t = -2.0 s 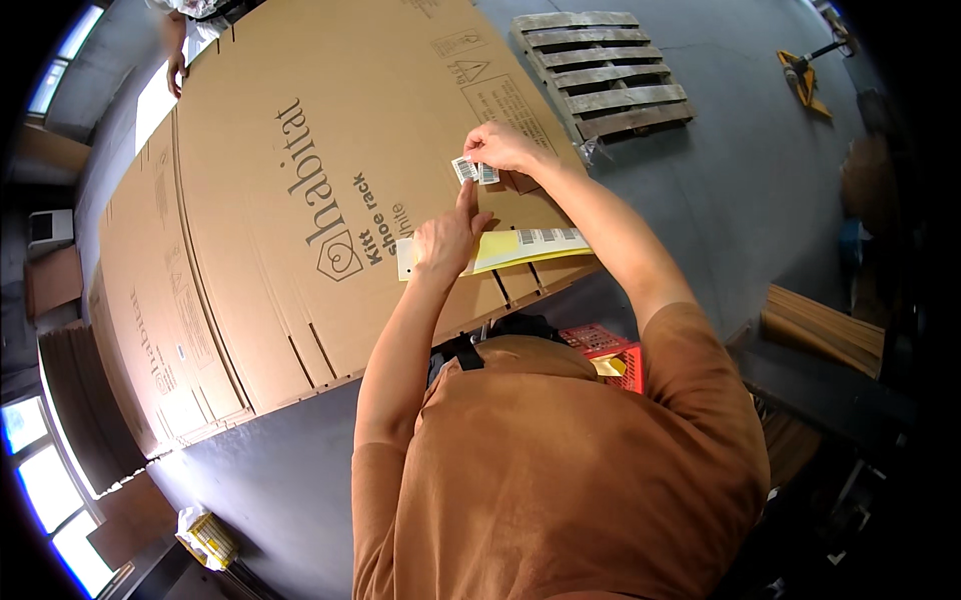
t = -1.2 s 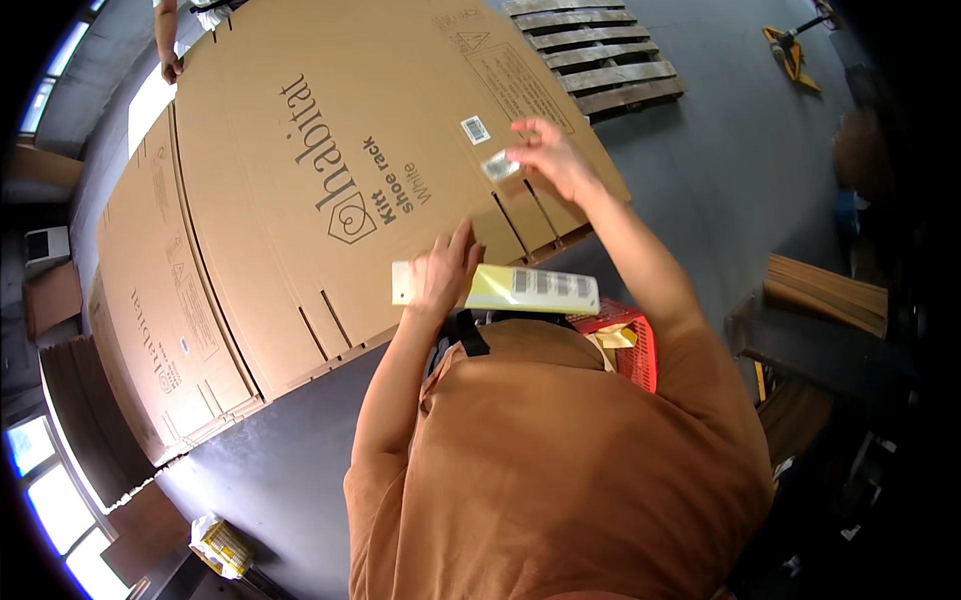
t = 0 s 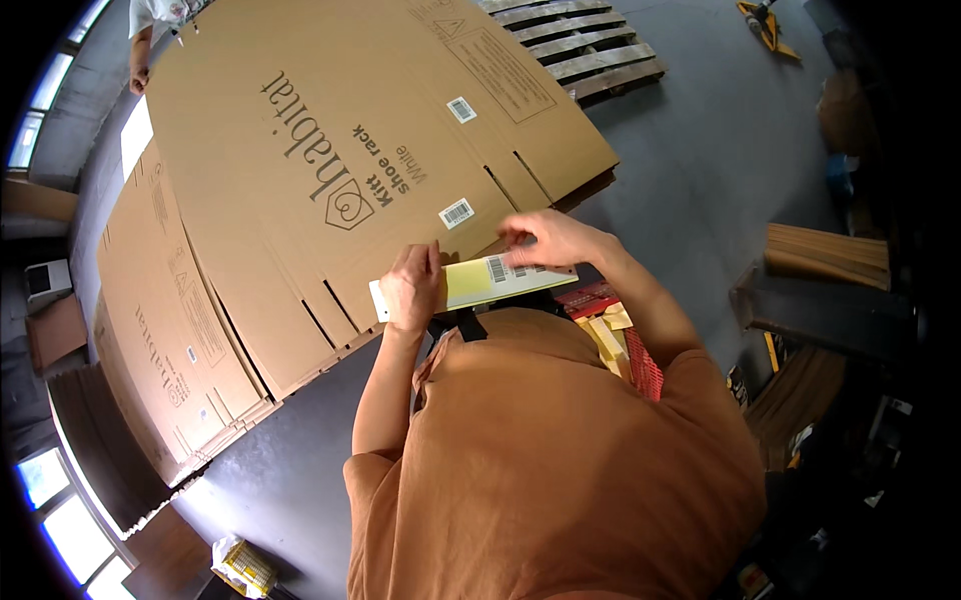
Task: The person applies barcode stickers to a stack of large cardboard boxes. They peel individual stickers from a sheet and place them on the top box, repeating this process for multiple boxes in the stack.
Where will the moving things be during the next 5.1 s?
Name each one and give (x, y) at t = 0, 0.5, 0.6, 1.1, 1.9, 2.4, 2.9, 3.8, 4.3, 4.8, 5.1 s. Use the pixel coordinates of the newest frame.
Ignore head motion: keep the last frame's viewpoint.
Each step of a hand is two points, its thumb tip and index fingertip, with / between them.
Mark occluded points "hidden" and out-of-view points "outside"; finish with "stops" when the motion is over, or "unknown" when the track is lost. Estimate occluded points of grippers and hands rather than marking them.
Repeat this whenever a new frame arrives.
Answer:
narrow yellow label backing strip: (471, 282) (477, 252) (481, 245) (468, 222) (475, 188) (462, 267) (458, 288) (452, 259) (470, 238) (442, 208) (440, 201)
white barcode sticker: (497, 268) (568, 221) (579, 203) (513, 72) (469, 81) (455, 97) stops
white barcode sticker: hidden hidden hidden (499, 131) (481, 125) (492, 162) (462, 207) (412, 203) (412, 203) hidden hidden
white barcode sticker: hidden hidden hidden (518, 193) (532, 167) (522, 255) (520, 278) (515, 232) (517, 197) (462, 114) (457, 117)
white barcode sticker: hidden hidden hidden (545, 170) (555, 123) (544, 241) (534, 282) hidden hidden (501, 71) (489, 78)
left hand: (435, 246)/(429, 258) (476, 210)/(464, 226) (476, 205)/(465, 221) (458, 188)/(447, 198) (478, 156)/(466, 128) (464, 231)/(454, 206) (464, 252)/(455, 214) (491, 214)/(477, 226) (482, 183)/(469, 205) (485, 173)/(472, 157) (485, 156)/(462, 128)
right hand: (508, 253)/(504, 230) (518, 230)/(515, 218) (512, 221)/(510, 211) (488, 118)/(484, 119) (458, 114)/(458, 108) (498, 152)/(499, 130) (465, 197)/(470, 175) (529, 234)/(522, 217) (523, 188)/(524, 185) (459, 105)/(462, 107) (453, 111)/(453, 114)

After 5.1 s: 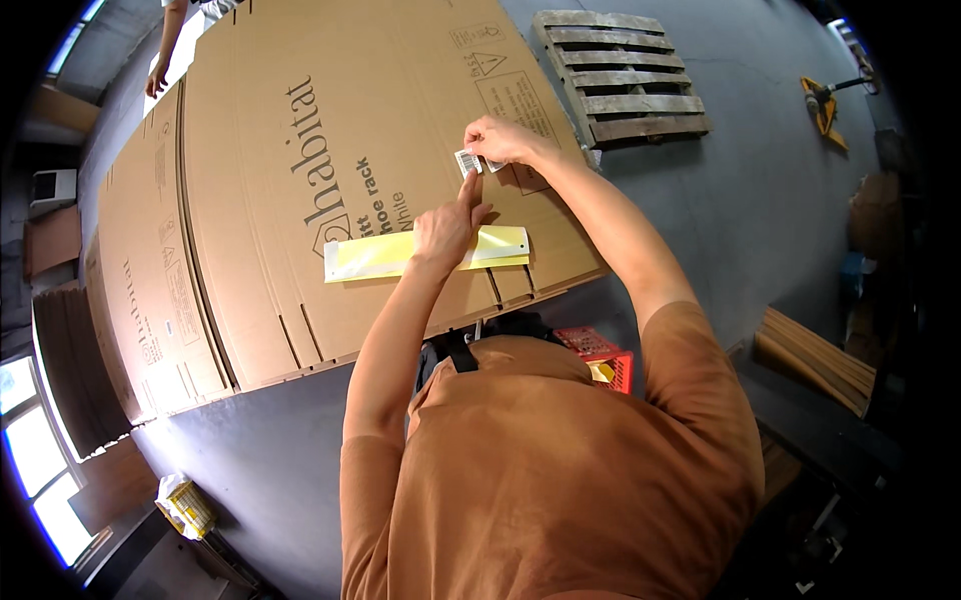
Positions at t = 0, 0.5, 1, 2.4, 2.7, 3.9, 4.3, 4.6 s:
narrow yellow label backing strip: (426, 252) (421, 247) (380, 347) (586, 437) (591, 396) hidden hidden hidden
full sheet of barcode stickers: hidden hidden hidden hidden hidden (497, 56) (497, 42) (490, 26)
white barcode sticker: (494, 163) (460, 233) (420, 317) (205, 446) hidden hidden hidden hidden
left hand: (485, 210)/(470, 173) (492, 210)/(474, 173) (423, 310)/(421, 290) (540, 347)/(562, 330) (517, 301)/(534, 272) (482, 296)/(476, 254) stops
right hand: (467, 151)/(467, 151) (472, 147)/(481, 125) (462, 259)/(473, 228) (590, 460)/(597, 455) (610, 356)/(618, 346) (513, 97)/(526, 85) (495, 74)/(514, 63) (498, 50)/(501, 48)

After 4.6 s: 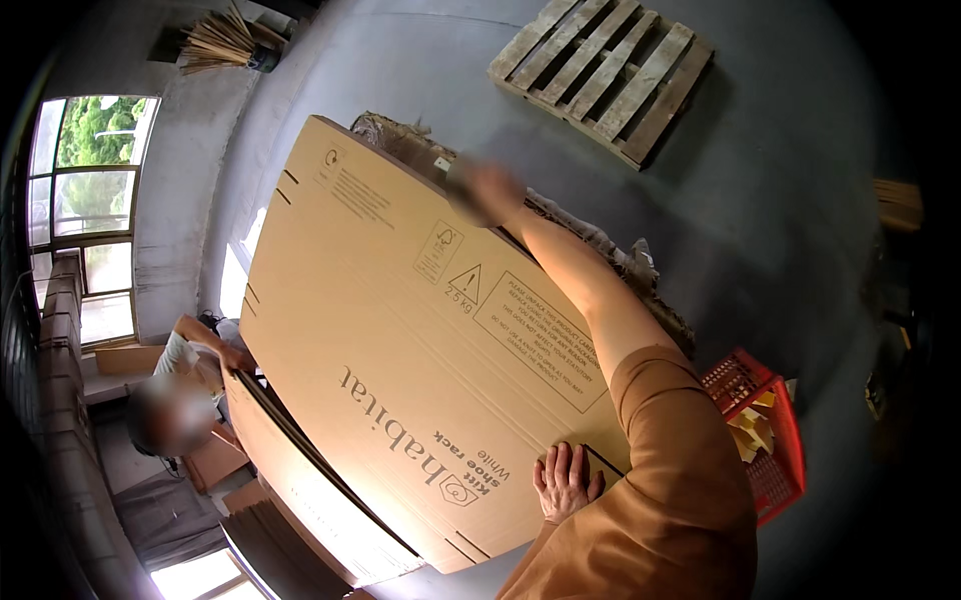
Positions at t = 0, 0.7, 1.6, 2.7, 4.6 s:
full sheet of barcode stickers: (446, 165) (561, 126) (445, 510) (476, 466) (618, 433)
left hand: (600, 469)/(578, 447) (599, 467)/(577, 442) (475, 538)/(471, 537) (498, 511)/(493, 514) (534, 448)/(548, 452)
right hand: (474, 184)/(475, 177) (635, 116)/(630, 104) (517, 527)/(494, 535) (539, 465)/(548, 453) (539, 468)/(539, 463)

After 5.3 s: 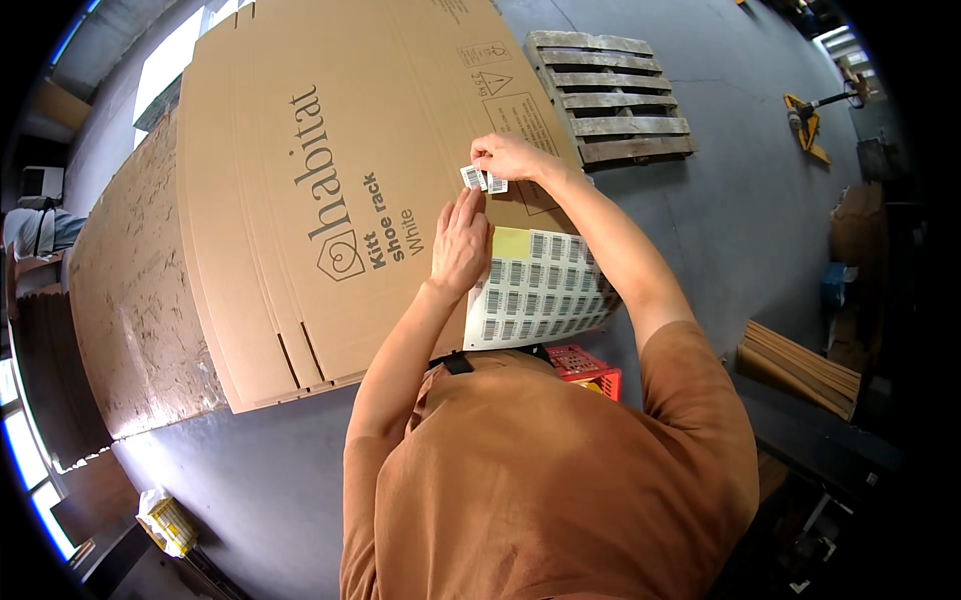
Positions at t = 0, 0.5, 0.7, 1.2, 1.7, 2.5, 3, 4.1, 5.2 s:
full sheet of barcode stickers: (541, 288) (536, 318) (541, 336) (515, 339) (507, 336) (232, 291) (189, 324) (321, 451) (534, 315)
flat Habitat cardboard box: (357, 180) (357, 180) (357, 180) (357, 180) (357, 180) (340, 157) (330, 170) (157, 300) (157, 300)
white barcode sticker: (473, 178) (473, 176) (473, 176) (473, 176) (473, 176) (480, 173) (476, 195) (192, 343) (192, 343)
white barcode sticker: (497, 183) (484, 192) (461, 282) (439, 291) (438, 290) (452, 280) (452, 284) (195, 397) (195, 397)
left hand: (487, 227)/(483, 213) (500, 293)/(494, 288) (499, 357)/(492, 354) (456, 340)/(451, 334) (430, 334)/(430, 324) (241, 364)/(246, 365) (185, 388)/(192, 386) (299, 504)/(298, 504) (484, 295)/(480, 294)
right hand: (478, 165)/(479, 165) (492, 185)/(499, 160) (475, 268)/(480, 242) (454, 277)/(462, 254) (531, 236)/(549, 218) (596, 228)/(610, 225) (583, 239)/(573, 230) (302, 328)/(286, 308) (519, 293)/(517, 284)

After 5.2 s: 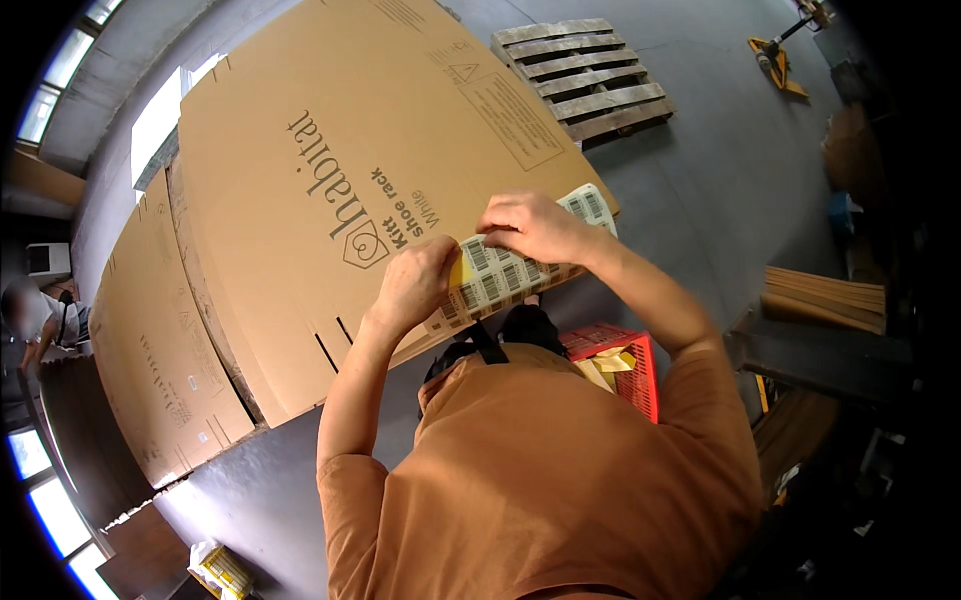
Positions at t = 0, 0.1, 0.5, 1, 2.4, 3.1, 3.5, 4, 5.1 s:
full sheet of barcode stickers: (518, 265) (521, 263) (530, 250) (537, 257) (505, 311) (420, 319) (320, 325) (280, 346) (437, 379)
flat Habitat cardboard box: (360, 180) (360, 180) (360, 180) (360, 180) (360, 180) (341, 168) (341, 174) (338, 184) (212, 316)
white barcode sticker: (478, 256) (481, 255) (497, 215) (478, 171) (475, 168) (480, 167) (475, 163) (470, 189) (266, 345)
white barcode sticker: hidden hidden (518, 217) (504, 172) (462, 261) (474, 254) (470, 252) (461, 264) (264, 386)
left hand: (451, 254)/(449, 255) (457, 253)/(454, 255) (469, 242)/(466, 253) (484, 227)/(476, 217) (477, 310)/(470, 282) (336, 336)/(324, 329) (282, 376)/(290, 386) (215, 393)/(219, 399) (429, 433)/(423, 428)
right hand: (491, 241)/(486, 232) (496, 241)/(494, 234) (508, 197)/(511, 194) (477, 162)/(480, 161) (474, 249)/(479, 233) (587, 188)/(597, 176) (603, 165)/(614, 164) (578, 197)/(565, 188) (337, 329)/(338, 340)

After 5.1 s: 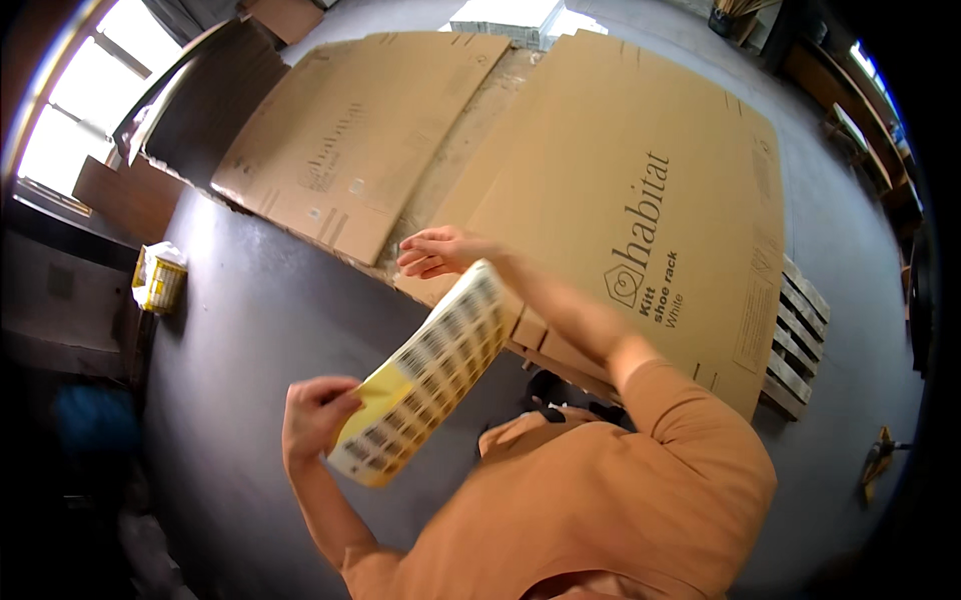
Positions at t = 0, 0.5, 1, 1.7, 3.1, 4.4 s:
full sheet of barcode stickers: (423, 375) (635, 340) (652, 393) (644, 392) (604, 411) (499, 347)
white barcode sticker: hidden (630, 318) (677, 319) (727, 319) (703, 309) (701, 311)
white barcode sticker: hidden (654, 327) (693, 334) (735, 342) (656, 360) (627, 354)
left hand: (356, 398)/(359, 389) (579, 291)/(573, 290) (663, 352)/(658, 347) (663, 345)/(649, 341) (604, 403)/(616, 384) (458, 276)/(448, 266)
right hand: (416, 241)/(406, 250) (706, 343)/(697, 322) (713, 386)/(729, 366) (738, 320)/(736, 320) (674, 358)/(684, 347) (722, 400)/(731, 402)

